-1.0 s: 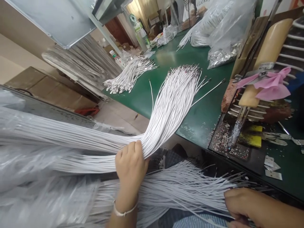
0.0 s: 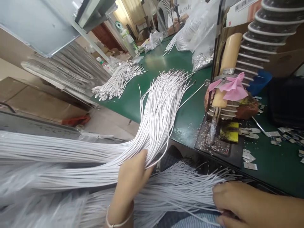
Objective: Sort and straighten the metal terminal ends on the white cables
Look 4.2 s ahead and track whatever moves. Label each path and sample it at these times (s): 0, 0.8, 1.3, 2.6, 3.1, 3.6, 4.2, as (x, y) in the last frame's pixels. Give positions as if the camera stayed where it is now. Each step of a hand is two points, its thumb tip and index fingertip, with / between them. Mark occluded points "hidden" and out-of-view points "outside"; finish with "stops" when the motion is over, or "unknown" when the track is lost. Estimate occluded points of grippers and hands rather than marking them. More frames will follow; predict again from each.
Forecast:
bunch of white cables with metal terminals: (152, 147) (159, 160) (171, 149) (104, 148) (114, 165) (110, 157) (127, 147)
left hand: (152, 162)/(147, 161) (155, 179)/(154, 176) (169, 161)/(168, 155) (86, 145)/(85, 128) (98, 194)/(125, 172) (125, 156)/(123, 156) (138, 151)/(135, 152)
right hand: (226, 219)/(224, 225) (224, 218)/(224, 224) (225, 216)/(224, 219) (224, 215)/(224, 215) (224, 213)/(224, 215) stops

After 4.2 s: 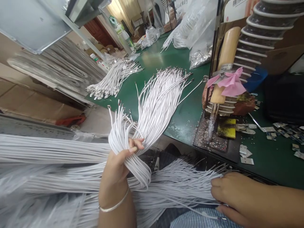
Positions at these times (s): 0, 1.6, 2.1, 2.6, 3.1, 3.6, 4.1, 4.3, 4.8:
bunch of white cables with metal terminals: (124, 146) hidden (151, 158) (168, 144) (166, 164) (174, 165) (165, 158) (169, 162) (181, 169)
right hand: (222, 206)/(222, 208) (223, 206)/(222, 206) (223, 207)/(223, 207) (223, 206)/(223, 205) (217, 194)/(222, 202) (207, 181)/(206, 182) (209, 181)/(218, 189) (220, 190)/(224, 194) (205, 184)/(204, 181)

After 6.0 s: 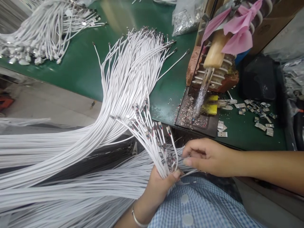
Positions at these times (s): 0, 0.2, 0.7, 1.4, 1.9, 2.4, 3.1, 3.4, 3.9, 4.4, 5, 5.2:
bunch of white cables with metal terminals: (158, 155) (163, 157) (161, 155) (159, 151) (162, 152) (159, 152) (161, 153) (162, 153) (155, 143) (160, 128) (164, 119) (164, 117)
left hand: (179, 171)/(179, 168) (184, 174)/(183, 168) (181, 171)/(179, 170) (178, 165)/(177, 160) (181, 165)/(180, 163) (180, 164)/(176, 162) (182, 165)/(179, 166) (182, 165)/(180, 167) (174, 155)/(174, 157) (186, 143)/(182, 146) (191, 131)/(186, 134) (191, 129)/(183, 132)
right hand: (185, 164)/(186, 163) (185, 162)/(184, 159) (187, 159)/(194, 161) (190, 173)/(198, 170) (189, 156)/(194, 162) (186, 161)/(191, 162) (186, 162)/(190, 165) (188, 160)/(188, 164) (200, 154)/(197, 162) (206, 146)/(199, 150) (204, 129)/(205, 133) (204, 127)/(204, 131)

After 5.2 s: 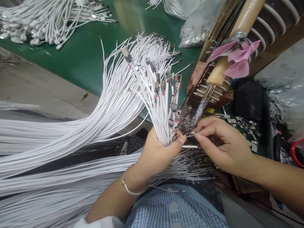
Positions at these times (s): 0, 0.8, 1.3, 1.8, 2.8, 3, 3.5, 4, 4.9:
bunch of white cables with metal terminals: (163, 122) (163, 124) (164, 119) (163, 118) (163, 117) (165, 117) (164, 120) (166, 117) (163, 115)
left hand: (187, 137)/(179, 139) (187, 139)/(181, 142) (187, 135)/(180, 137) (187, 135)/(180, 137) (186, 135)/(180, 138) (186, 136)/(180, 139) (185, 139)/(179, 140) (186, 135)/(183, 130) (187, 134)/(179, 137)
right hand: (199, 136)/(199, 141) (199, 139)/(200, 143) (199, 138)/(199, 142) (198, 138)/(198, 144) (198, 139)/(199, 144) (198, 139)/(199, 145) (198, 145)/(197, 150) (202, 151)/(200, 156) (207, 151)/(206, 156)

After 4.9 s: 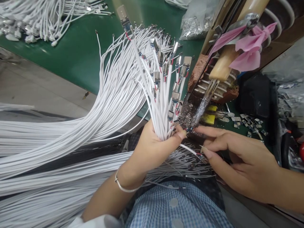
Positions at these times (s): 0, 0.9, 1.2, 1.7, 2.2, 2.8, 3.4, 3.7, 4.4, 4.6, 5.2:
bunch of white cables with metal terminals: (161, 114) (160, 117) (158, 130) (160, 152) (164, 152) (155, 162) (157, 155) (158, 155) (155, 155) stops
left hand: (187, 134)/(178, 138) (186, 136)/(177, 136) (182, 149)/(175, 150) (179, 172)/(172, 168) (174, 172)/(173, 159) (167, 176)/(165, 173) (169, 172)/(167, 166) (169, 169)/(169, 166) (168, 170)/(168, 159) (167, 170)/(167, 161) (164, 171)/(163, 165)
right hand: (208, 152)/(208, 158) (206, 149)/(206, 154) (206, 157)/(203, 161) (184, 175)/(182, 176) (184, 171)/(184, 172) (187, 185)/(192, 183) (188, 183)/(196, 183) (176, 173)/(188, 172) (177, 155)/(181, 168) (175, 160)/(179, 170) (177, 168)/(186, 173)

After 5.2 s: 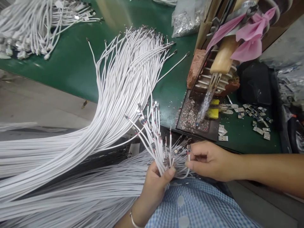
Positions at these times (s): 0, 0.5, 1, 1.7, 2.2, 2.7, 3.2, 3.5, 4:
bunch of white cables with metal terminals: (161, 155) (161, 157) (164, 159) (167, 161) (166, 159) (162, 156) (160, 154) (154, 150) (169, 136)
left hand: (174, 170)/(172, 164) (173, 171)/(173, 167) (178, 176)/(177, 171) (181, 178)/(179, 167) (179, 173)/(178, 169) (175, 168)/(174, 167) (179, 166)/(174, 162) (173, 159)/(171, 160) (189, 149)/(188, 153)
right hand: (187, 165)/(196, 169) (188, 167)/(198, 170) (183, 166)/(178, 159) (184, 169)/(191, 167) (186, 169)/(195, 167) (185, 169)/(195, 168) (189, 175)/(190, 169) unknown

